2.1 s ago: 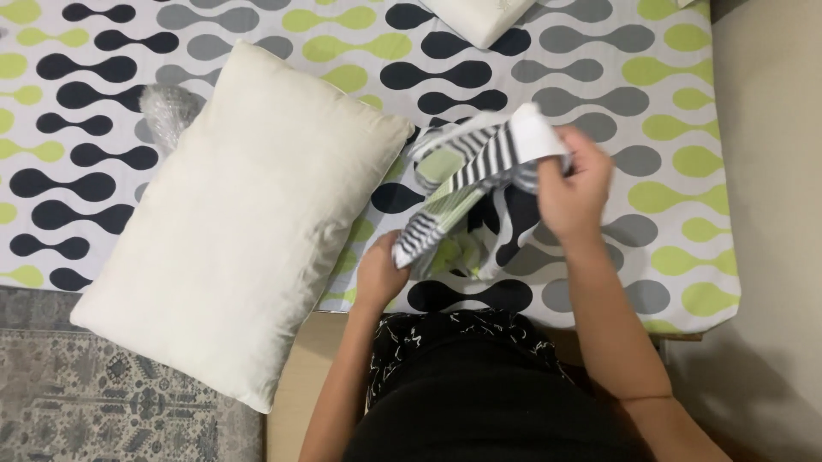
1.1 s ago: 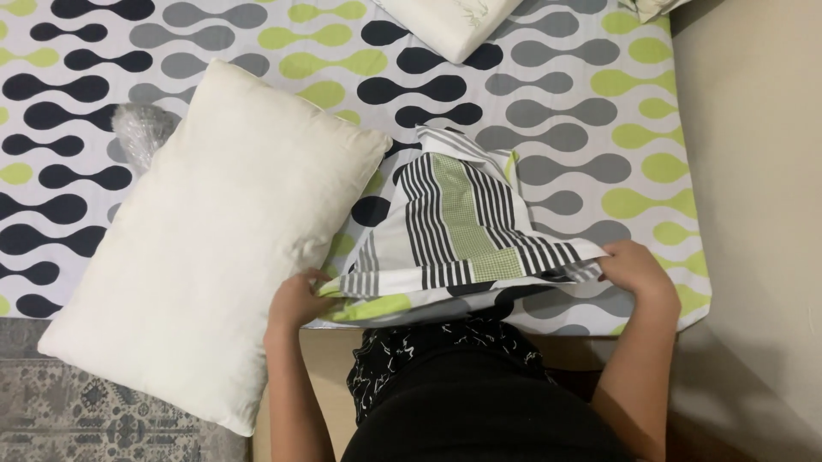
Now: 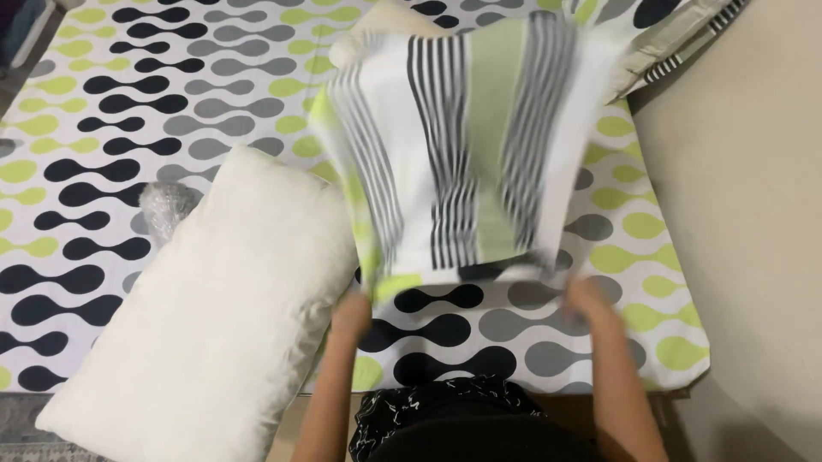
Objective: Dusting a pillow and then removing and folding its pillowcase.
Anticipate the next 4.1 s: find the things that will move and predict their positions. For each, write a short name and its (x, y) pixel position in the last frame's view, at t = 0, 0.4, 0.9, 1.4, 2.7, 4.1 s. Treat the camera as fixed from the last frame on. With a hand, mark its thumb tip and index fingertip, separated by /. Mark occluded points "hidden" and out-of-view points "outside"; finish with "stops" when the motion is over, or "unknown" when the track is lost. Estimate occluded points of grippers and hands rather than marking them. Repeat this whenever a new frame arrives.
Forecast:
striped and patterned pillowcase: (462, 154) (437, 263) (489, 172) (451, 258) (539, 78) (435, 231)
left hand: (361, 310)/(364, 306) (351, 323)/(358, 308) (330, 258)/(329, 242) (347, 285)/(352, 264) (329, 140)/(273, 92) (398, 307)/(394, 304)
right hand: (564, 298)/(570, 300) (538, 322)/(529, 300) (587, 262)/(587, 265) (555, 298)/(553, 273) (751, 174)/outside (503, 285)/(497, 282)

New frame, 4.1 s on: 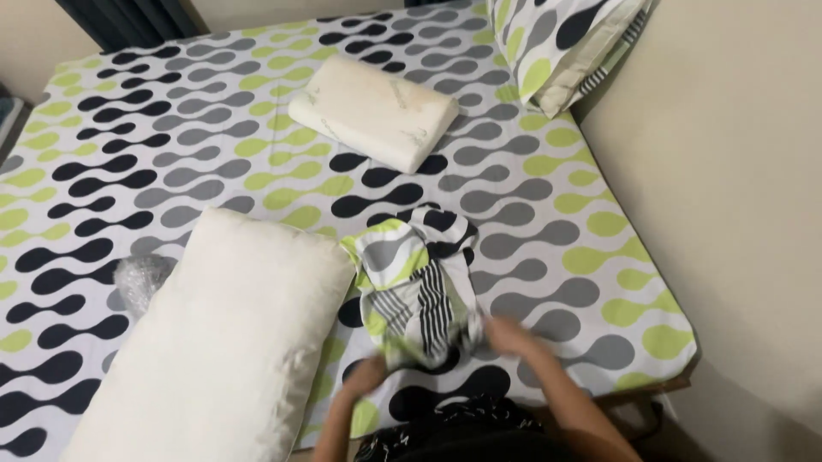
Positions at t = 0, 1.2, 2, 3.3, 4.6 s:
striped and patterned pillowcase: (414, 285) (424, 272) (423, 273) (428, 323) (415, 361)
left hand: (389, 368)/(384, 366) (323, 319)/(330, 322) (421, 344)/(429, 341) (336, 341)/(373, 317) (368, 339)/(391, 324)
right hand: (488, 331)/(482, 328) (534, 286)/(526, 268) (431, 337)/(421, 326) (487, 290)/(477, 281) (419, 359)/(418, 318)

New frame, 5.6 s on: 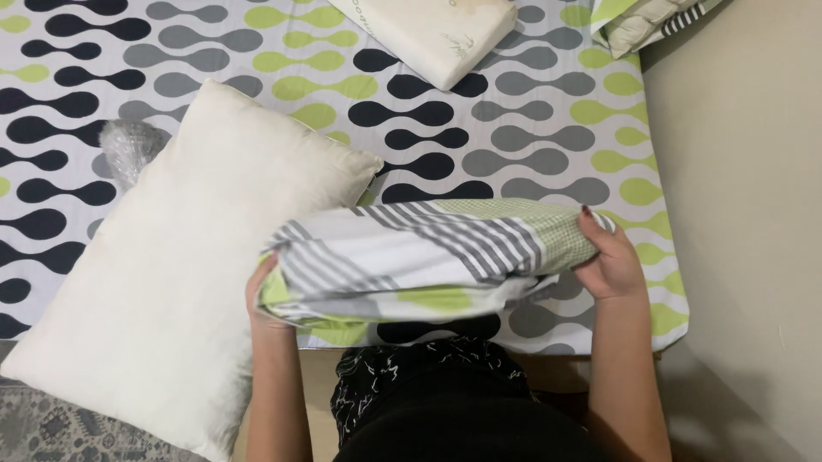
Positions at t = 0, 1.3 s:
left hand: (274, 252)/(293, 241) (396, 241)/(401, 232)
right hand: (586, 217)/(569, 210) (465, 272)/(461, 257)

